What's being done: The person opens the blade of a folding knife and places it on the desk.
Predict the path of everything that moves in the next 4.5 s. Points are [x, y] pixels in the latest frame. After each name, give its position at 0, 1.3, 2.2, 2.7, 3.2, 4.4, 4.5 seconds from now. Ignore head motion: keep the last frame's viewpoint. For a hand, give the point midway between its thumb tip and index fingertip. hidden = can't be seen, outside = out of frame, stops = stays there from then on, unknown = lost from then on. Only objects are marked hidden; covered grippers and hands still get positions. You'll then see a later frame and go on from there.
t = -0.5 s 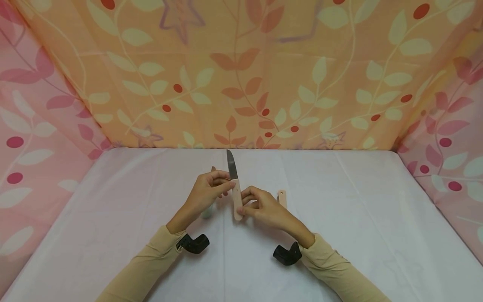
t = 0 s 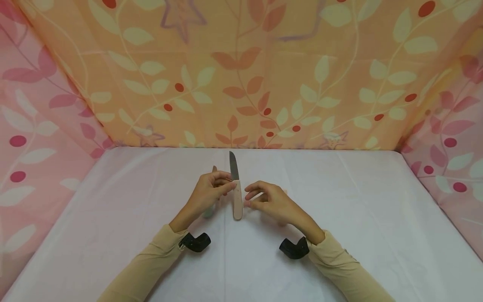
pale pink folding knife: [283, 204] [283, 204] [282, 209] [282, 208] [278, 208] [271, 203] [271, 203]
left hand: [233, 184] [236, 186] [235, 188] [235, 185] [239, 187] [262, 210] [263, 211]
right hand: [245, 199] [283, 205] [283, 205] [282, 207] [278, 212] [272, 209] [272, 209]

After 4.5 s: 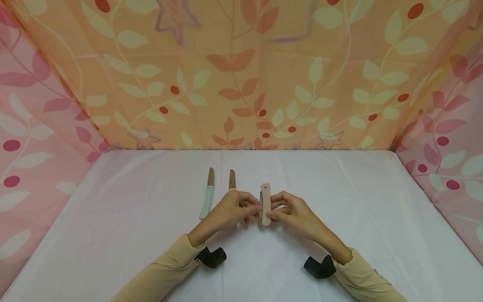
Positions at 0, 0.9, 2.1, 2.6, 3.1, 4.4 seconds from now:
pale pink folding knife: [266, 204] [266, 203] [270, 194] [269, 192] [265, 195] [253, 208]
left hand: [259, 211] [260, 213] [252, 200] [246, 192] [242, 187] [245, 188]
right hand: [268, 209] [269, 208] [271, 204] [271, 205] [268, 210] [259, 227]

